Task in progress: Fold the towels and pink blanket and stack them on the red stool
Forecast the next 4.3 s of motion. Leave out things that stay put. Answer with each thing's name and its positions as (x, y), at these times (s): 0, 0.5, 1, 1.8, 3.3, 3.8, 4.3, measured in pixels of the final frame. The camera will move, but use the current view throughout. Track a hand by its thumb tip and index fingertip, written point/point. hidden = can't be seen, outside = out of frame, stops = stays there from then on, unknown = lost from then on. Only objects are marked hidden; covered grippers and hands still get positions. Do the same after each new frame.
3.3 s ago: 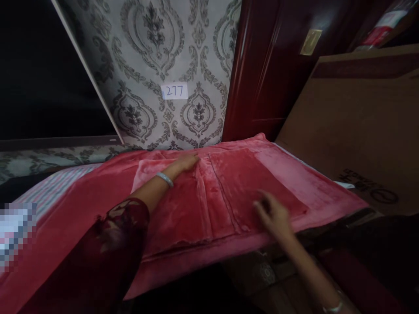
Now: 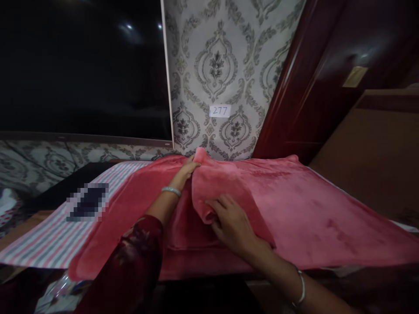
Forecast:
small pink fleece towel: (226, 205) (222, 208) (221, 210) (219, 208) (240, 173) (224, 203) (223, 206)
right hand: (215, 220)/(203, 209) (194, 237)/(185, 227) (191, 241)/(182, 225) (190, 238)/(178, 224) unknown

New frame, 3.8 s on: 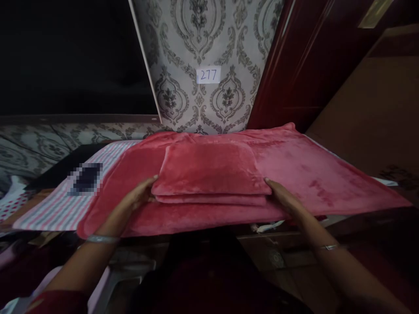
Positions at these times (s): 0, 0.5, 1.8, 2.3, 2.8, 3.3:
left hand: (161, 176)/(164, 182) (165, 180)/(163, 178) (205, 174)/(197, 160) (203, 173)/(195, 159) (204, 174)/(196, 159) (207, 185)/(204, 166)

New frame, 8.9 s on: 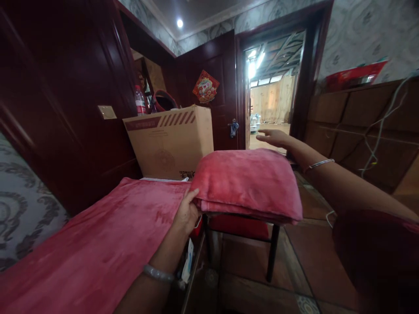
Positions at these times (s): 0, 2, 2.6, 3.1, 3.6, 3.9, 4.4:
small pink fleece towel: (247, 183) (211, 194) hidden hidden hidden hidden hidden
large pink fleece blanket: (85, 257) (85, 257) (85, 257) outside outside outside outside
left hand: (201, 188)/(201, 186) outside unknown

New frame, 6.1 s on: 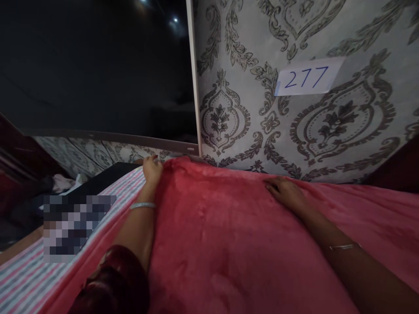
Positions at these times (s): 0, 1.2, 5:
large pink fleece blanket: (275, 249) (284, 276) hidden
right hand: (267, 185)/(263, 181) (275, 237)/(267, 218) unknown

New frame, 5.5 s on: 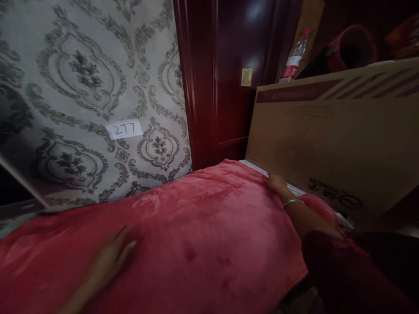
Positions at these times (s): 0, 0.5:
large pink fleece blanket: (164, 249) (182, 232)
left hand: (127, 236)/(132, 228) (182, 217)/(179, 205)
right hand: (265, 180)/(267, 176) (242, 167)/(245, 164)

